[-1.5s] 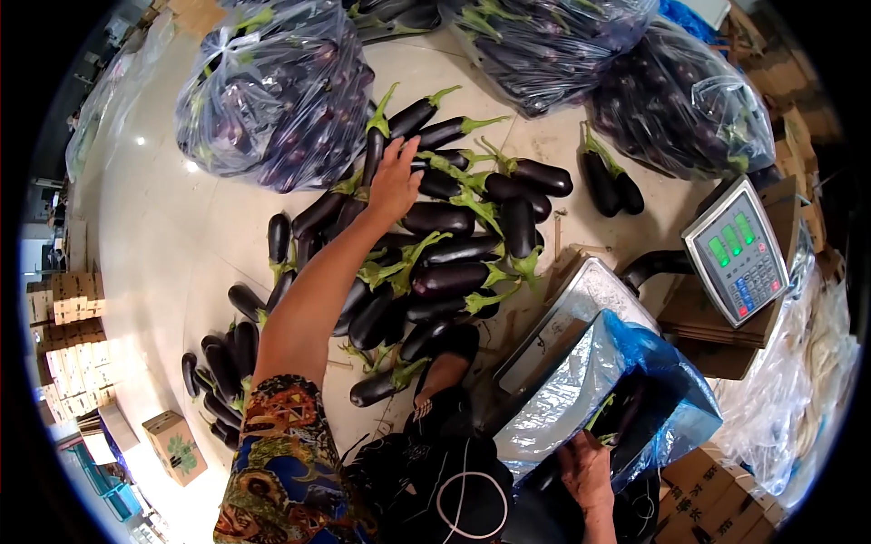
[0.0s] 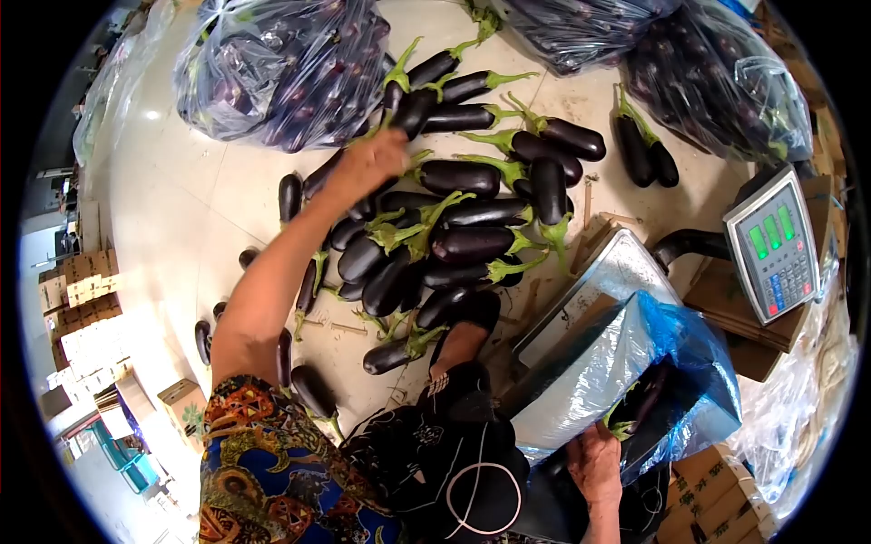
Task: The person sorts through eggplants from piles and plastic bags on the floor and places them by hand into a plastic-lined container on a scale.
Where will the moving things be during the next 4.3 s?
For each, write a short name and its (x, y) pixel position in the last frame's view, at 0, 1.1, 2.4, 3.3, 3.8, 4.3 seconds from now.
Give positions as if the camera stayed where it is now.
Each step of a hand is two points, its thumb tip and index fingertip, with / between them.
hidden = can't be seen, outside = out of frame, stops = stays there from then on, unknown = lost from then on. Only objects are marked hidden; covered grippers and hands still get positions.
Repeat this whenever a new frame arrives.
large dark eggplant: (412, 113) (340, 174) (342, 167) stops
plump glossy eggplant: hidden (339, 235) (348, 239) (369, 261) (365, 257) (383, 253)
left hand: (405, 166)/(401, 141) (331, 142)/(317, 116) (351, 260)/(343, 229) (353, 253)/(380, 223) (365, 260)/(356, 230) (388, 254)/(362, 204)
right hand: (576, 443)/(574, 421) (580, 438)/(579, 419) (578, 441)/(578, 421) (587, 440)/(592, 426) (675, 453)/(676, 446) (688, 474)/(685, 468)

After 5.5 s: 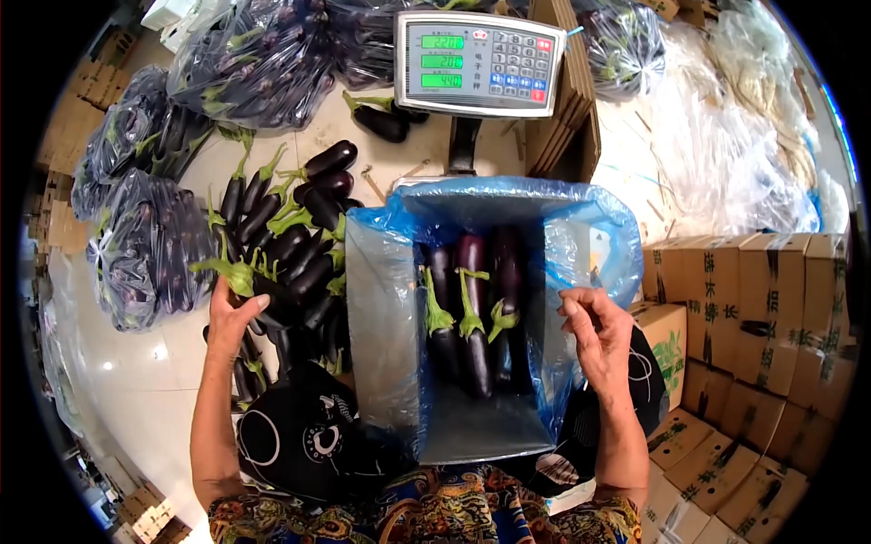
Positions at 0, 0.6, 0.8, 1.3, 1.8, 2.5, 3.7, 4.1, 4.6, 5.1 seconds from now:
plump glossy eggplant: (276, 299) (458, 271) (448, 267) (442, 260) (442, 256) (426, 249) (440, 262) (483, 298) (520, 312) (553, 290)
long-stemmed plump eggplant: (411, 112) (411, 112) (411, 112) (411, 112) (411, 112) (411, 112) (272, 102) (359, 251) (449, 283) (446, 276)
left hand: (261, 300)/(248, 270) (437, 297)/(474, 280) (435, 293)/(464, 274) (467, 321)/(471, 312) (461, 316)/(470, 307) (348, 175)/(351, 174) (265, 90)/(269, 82) (352, 190)/(382, 196) (456, 267)/(467, 241) (473, 258)/(454, 246)
right hand: (569, 304)/(566, 298) (525, 346)/(525, 331) (515, 360)/(516, 343) (492, 373)/(497, 356) (492, 368)/(497, 351) (496, 348)/(496, 332) (460, 353)/(452, 343) (491, 409)/(497, 402) (518, 407)/(526, 390) (535, 389)/(540, 369)

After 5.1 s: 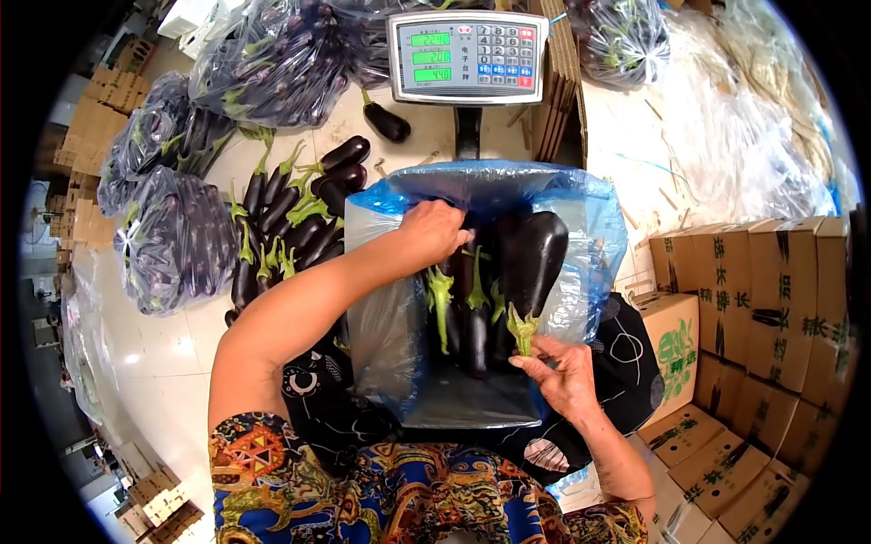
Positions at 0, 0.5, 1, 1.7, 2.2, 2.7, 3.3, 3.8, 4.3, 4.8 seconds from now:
plump glossy eggplant: (533, 261) (529, 263) (384, 218) (291, 273) (290, 274) (287, 271) hidden hidden hidden hidden
long-stemmed plump eggplant: (442, 256) (446, 258) (447, 260) (448, 262) (440, 251) (446, 240) (434, 245) (436, 238) stops
left hand: (466, 237)/(449, 227) (468, 244)/(445, 232) (367, 251)/(389, 183) (296, 290)/(271, 272) (295, 286)/(272, 271) (299, 291)/(292, 273) (330, 280)/(335, 262) (357, 260)/(363, 254) (345, 264)/(354, 257) (356, 262)/(364, 259)
right hand: (519, 362)/(525, 343) (515, 364)/(523, 343) (439, 357)/(455, 331) (476, 249)/(479, 268) (447, 319)/(456, 326) (430, 286)/(445, 286) (427, 312)/(454, 287) (423, 305)/(455, 270) (420, 290)/(453, 282) (418, 308)/(448, 299)

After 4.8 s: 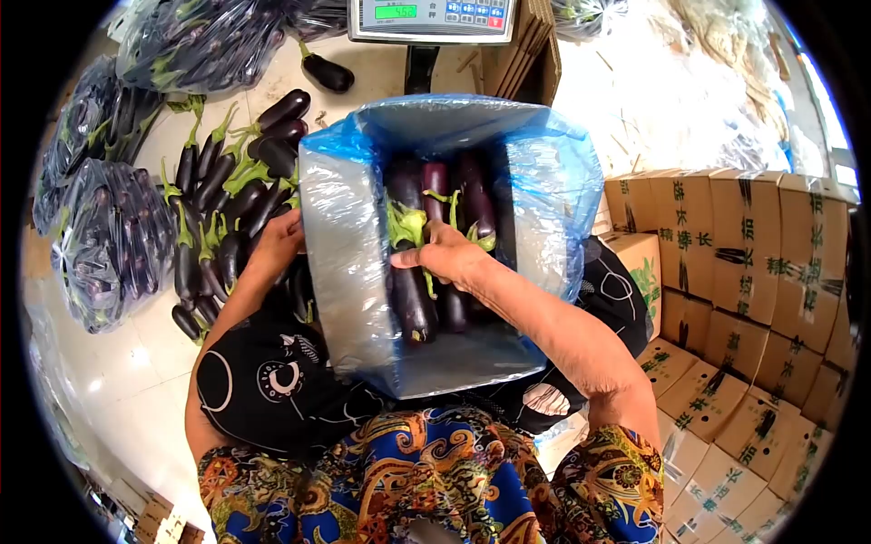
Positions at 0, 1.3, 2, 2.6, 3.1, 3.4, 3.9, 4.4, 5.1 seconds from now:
plump glossy eggplant: hidden (230, 261) (230, 261) (230, 261) (220, 265) (224, 300) (215, 322) stops
long-stemmed dark eggplant: hidden hidden (273, 298) (273, 298) (273, 298) (273, 298) (270, 316) (274, 352) (274, 352)
left hand: (311, 222)/(320, 218) (214, 329)/(219, 315) (289, 379)/(290, 375) (254, 354)/(244, 348) (223, 291)/(215, 290) (232, 328)/(225, 328) (273, 332)/(244, 323) (239, 269)/(220, 263) (256, 271)/(251, 260)
right hand: (392, 263)/(420, 250) (533, 268)/(556, 236) (524, 269)/(559, 244) (517, 268)/(545, 234) (515, 270)/(545, 238) stops

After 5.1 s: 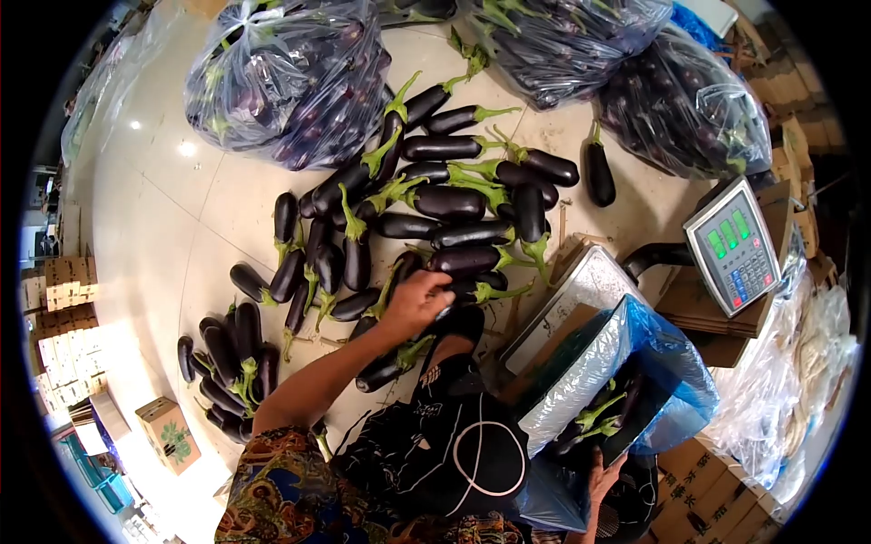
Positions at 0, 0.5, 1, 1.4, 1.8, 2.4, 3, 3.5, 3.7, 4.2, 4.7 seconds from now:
large dark eggplant: (340, 185) (340, 185) (340, 185) (340, 185) (370, 183) (413, 158) stops
short dark eggplant: (286, 216) (286, 216) (286, 216) (286, 216) (286, 216) (289, 219) (312, 252) (312, 242) stops
short dark eggplant: (249, 282) (249, 282) (249, 282) (249, 282) (249, 282) (249, 282) (249, 282) (248, 281) (253, 276) (284, 249) (345, 218)
left hand: (447, 296)/(445, 277) (394, 227)/(395, 212) (437, 221)/(447, 185) (407, 213)/(405, 192) (374, 209)/(347, 182) (298, 240)/(279, 240) (312, 287)/(311, 275) (273, 288)/(254, 296) (278, 282)/(265, 296) (270, 274)/(301, 271) (316, 247)/(350, 256)

